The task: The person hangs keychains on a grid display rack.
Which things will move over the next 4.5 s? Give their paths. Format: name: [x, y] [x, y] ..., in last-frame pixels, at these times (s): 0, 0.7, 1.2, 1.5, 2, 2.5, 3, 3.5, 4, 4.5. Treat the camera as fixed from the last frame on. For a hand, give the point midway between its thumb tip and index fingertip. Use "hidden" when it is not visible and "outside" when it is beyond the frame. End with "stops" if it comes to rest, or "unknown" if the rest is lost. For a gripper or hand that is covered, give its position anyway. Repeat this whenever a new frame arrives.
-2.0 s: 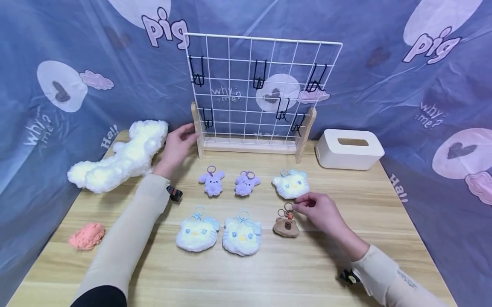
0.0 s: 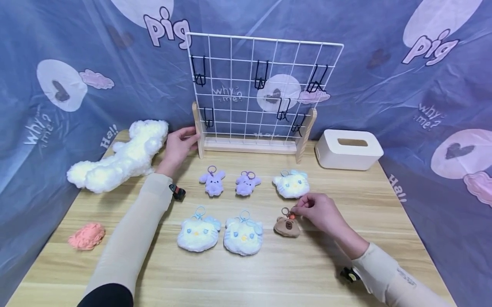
brown capybara plush keychain: [287, 226] [288, 224] [290, 219] [293, 212] [291, 196] [293, 187] [293, 176] [297, 168] [300, 158] [297, 153]
right hand: [301, 212] [304, 206] [309, 202] [309, 200] [310, 185] [310, 173] [313, 162] [315, 153] [316, 143] [312, 136]

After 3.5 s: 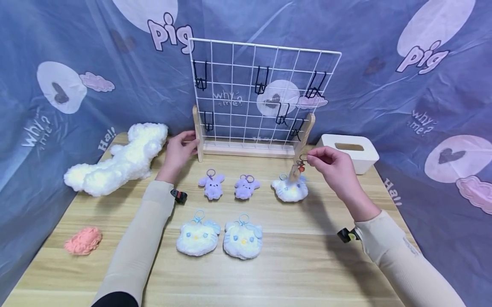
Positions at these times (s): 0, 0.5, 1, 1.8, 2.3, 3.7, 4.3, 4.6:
brown capybara plush keychain: [296, 171] [299, 161] [296, 157] [295, 154] [293, 153] [288, 149] stops
right hand: [314, 157] [314, 147] [311, 140] [308, 138] [307, 136] [310, 136] [309, 149] [305, 157]

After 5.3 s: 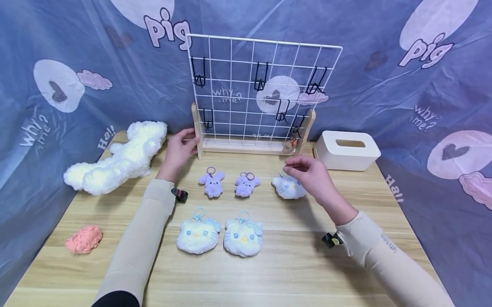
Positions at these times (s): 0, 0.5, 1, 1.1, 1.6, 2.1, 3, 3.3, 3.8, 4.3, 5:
white Hello Kitty plush keychain: [243, 237] [243, 237] [243, 237] [243, 237] [243, 237] [243, 237] [243, 237] [243, 237] [243, 237] [243, 234] [244, 221]
right hand: [290, 167] [278, 179] [266, 194] [263, 196] [254, 206] [249, 212] [249, 218] [250, 218] [250, 213] [249, 208] [252, 200]

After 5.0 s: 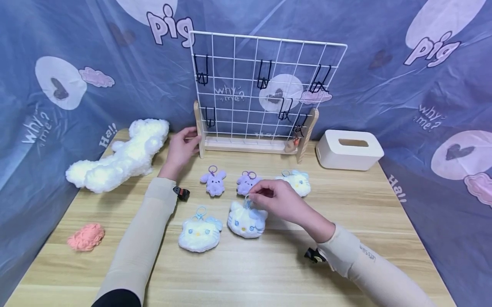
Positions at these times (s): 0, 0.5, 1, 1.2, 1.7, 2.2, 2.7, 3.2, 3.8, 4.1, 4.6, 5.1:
white Hello Kitty plush keychain: [247, 220] [247, 213] [249, 203] [250, 201] [254, 194] [260, 186] [270, 173] [282, 163] [292, 155] [289, 152] [287, 145] [285, 144]
right hand: [254, 200] [254, 198] [255, 192] [257, 188] [263, 179] [271, 167] [282, 154] [297, 142] [306, 134] [306, 129] [303, 122] [300, 120]

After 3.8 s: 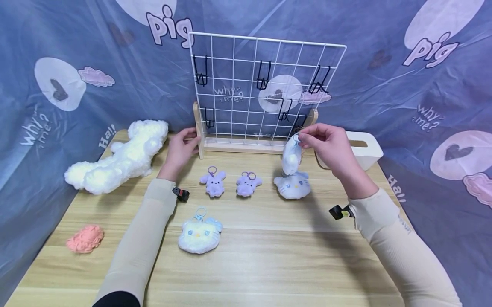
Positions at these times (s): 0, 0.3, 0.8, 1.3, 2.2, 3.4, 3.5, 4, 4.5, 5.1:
white Hello Kitty plush keychain: [291, 156] [288, 152] [286, 146] [284, 144] [281, 139] stops
right hand: [305, 134] [305, 130] [302, 122] [299, 120] [296, 117] [293, 114] [294, 114] [296, 122] [286, 137] [260, 162]

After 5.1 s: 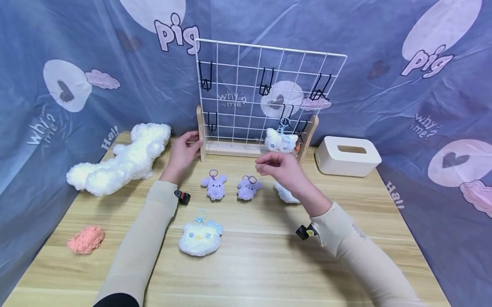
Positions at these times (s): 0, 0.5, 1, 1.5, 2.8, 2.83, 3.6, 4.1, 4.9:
right hand: [262, 165] [238, 185] [224, 195] [212, 202] [201, 215] [201, 215] [200, 218] [203, 220] [207, 222]

